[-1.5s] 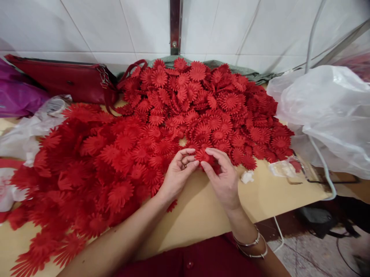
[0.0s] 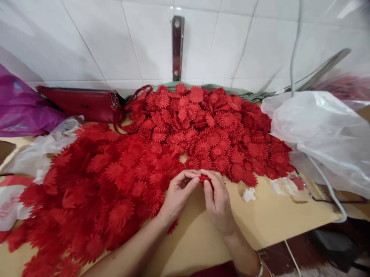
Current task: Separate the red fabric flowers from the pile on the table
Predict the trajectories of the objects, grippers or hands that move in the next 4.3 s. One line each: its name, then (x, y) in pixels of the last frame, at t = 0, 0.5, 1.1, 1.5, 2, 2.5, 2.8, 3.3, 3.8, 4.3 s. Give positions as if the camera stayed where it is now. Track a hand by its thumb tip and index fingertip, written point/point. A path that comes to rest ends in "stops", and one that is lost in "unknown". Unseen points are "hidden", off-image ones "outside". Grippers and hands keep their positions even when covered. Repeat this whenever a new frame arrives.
stack of red fabric flowers: (205, 179) (192, 170) (203, 166) (207, 163) (209, 167) (208, 160) (210, 162) (208, 152) (209, 160) (213, 156)
left hand: (199, 179)/(199, 179) (189, 173)/(183, 167) (193, 172)/(185, 167) (187, 170)/(184, 167) (190, 173)/(191, 171) (187, 170)/(189, 170) stops
right hand: (207, 182)/(200, 173) (187, 172)/(186, 158) (199, 162)/(196, 160) (202, 158)/(195, 157) (204, 158)/(203, 172) (210, 153)/(203, 161) (212, 153)/(206, 164) (206, 154)/(203, 147) (214, 152)/(206, 167) (208, 152)/(205, 157)

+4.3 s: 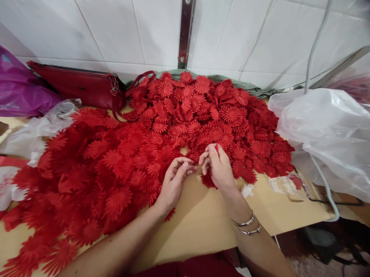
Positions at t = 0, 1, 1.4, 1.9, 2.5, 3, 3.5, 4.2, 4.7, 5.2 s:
stack of red fabric flowers: (216, 150) (211, 154) (211, 157) (208, 155) (197, 163) (195, 164) (203, 157) (196, 160) (193, 160) (188, 157)
right hand: (211, 146)/(206, 151) (206, 149)/(201, 144) (213, 146)/(211, 163) (206, 148)/(203, 151) (201, 155)/(187, 147) (192, 171)/(185, 149) (203, 152)/(199, 146) (211, 148)/(199, 140) (197, 156)/(198, 152) (193, 159)/(190, 158)

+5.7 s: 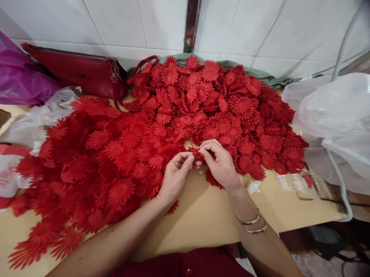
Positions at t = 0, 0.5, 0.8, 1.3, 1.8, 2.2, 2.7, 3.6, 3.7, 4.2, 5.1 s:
stack of red fabric flowers: (196, 154) (198, 155) (208, 149) (209, 150) (215, 151) (213, 152) (208, 154) (196, 151) (197, 151) (196, 151) (196, 154)
right hand: (202, 149)/(200, 155) (192, 159)/(189, 145) (202, 148)/(200, 143) (212, 145)/(206, 156) (211, 141)/(206, 151) (217, 143)/(208, 157) (204, 150)/(198, 149) (199, 152)/(202, 139) (198, 153)/(202, 142) (199, 151)/(201, 141) (199, 154)/(199, 154)

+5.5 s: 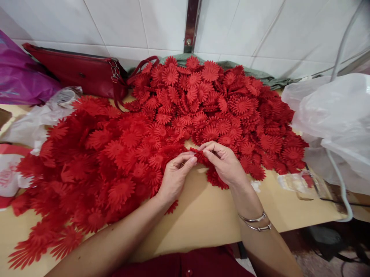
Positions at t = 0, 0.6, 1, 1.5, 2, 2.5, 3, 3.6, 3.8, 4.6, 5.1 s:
stack of red fabric flowers: (198, 155) (194, 152) (197, 156) (195, 155) (192, 153) (198, 156) (196, 155) (192, 152) stops
red fabric flower: hidden hidden (200, 156) (215, 146) (216, 141) hidden hidden hidden hidden hidden hidden
red fabric flower: hidden hidden hidden hidden hidden hidden (198, 154) (213, 144) (212, 145) (214, 145) (215, 147)
left hand: (197, 159)/(196, 159) (193, 156)/(193, 155) (193, 156)/(192, 157) (191, 155)/(190, 157) (188, 153)/(187, 154) (195, 156)/(196, 159) (192, 155)/(194, 157) (188, 153)/(189, 153) (189, 153)/(189, 153) (186, 150)/(188, 152) (192, 154)/(190, 156)
right hand: (203, 151)/(201, 155) (197, 156)/(197, 153) (202, 150)/(202, 156) (219, 139)/(216, 145) (225, 136)/(220, 136) (203, 154)/(200, 142) (201, 153)/(201, 157) (234, 134)/(222, 138) (223, 138)/(219, 135) (213, 143)/(216, 138) (219, 139)/(220, 141)

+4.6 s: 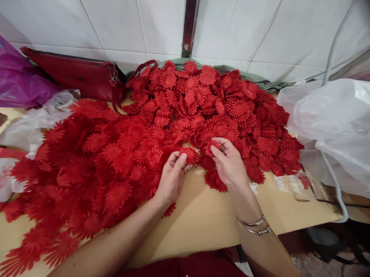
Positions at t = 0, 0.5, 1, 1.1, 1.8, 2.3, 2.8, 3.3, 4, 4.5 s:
red fabric flower: (212, 148) (213, 150) (200, 148) (201, 147) (221, 139) (229, 141) hidden hidden hidden hidden
red fabric flower: hidden hidden hidden hidden hidden hidden hidden (195, 155) (220, 145) (243, 138)
left hand: (184, 153)/(186, 155) (190, 157)/(188, 158) (195, 161)/(191, 149) (195, 161)/(193, 151) (194, 158)/(193, 163) (196, 162)/(201, 158) (196, 160)/(187, 150) (196, 161)/(187, 153) (188, 159)/(184, 154) (193, 160)/(188, 153)
right hand: (210, 146)/(214, 140) (217, 141)/(218, 144) (207, 148)/(208, 150) (206, 148)/(208, 150) (221, 142)/(223, 140) (218, 146)/(218, 141) (196, 156)/(196, 151) (200, 154)/(198, 159) (227, 139)/(224, 144) (240, 143)/(240, 133)

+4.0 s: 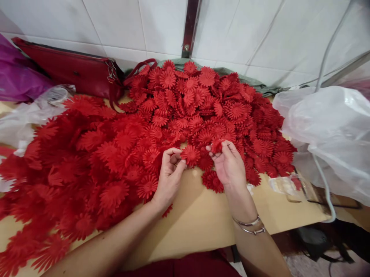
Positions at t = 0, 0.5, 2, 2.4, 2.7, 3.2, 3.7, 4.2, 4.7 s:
red fabric flower: (217, 146) (240, 139) (104, 180) stops
red fabric flower: hidden hidden (211, 143) (192, 139) hidden hidden hidden hidden hidden
red fabric flower: hidden hidden hidden hidden hidden (194, 159) (171, 160) (145, 162) (145, 162)
left hand: (186, 160)/(181, 154) (190, 160)/(186, 154) (185, 160)/(177, 155) (191, 162)/(187, 160) (190, 160)/(183, 157) (191, 161)/(183, 158) (190, 161)/(184, 158) (191, 160)/(183, 157) (191, 160)/(183, 154)
right hand: (224, 140)/(221, 145) (237, 145)/(237, 135) (230, 137)/(219, 143) (205, 154)/(211, 135) (194, 156)/(195, 153) (197, 154)/(196, 159) unknown

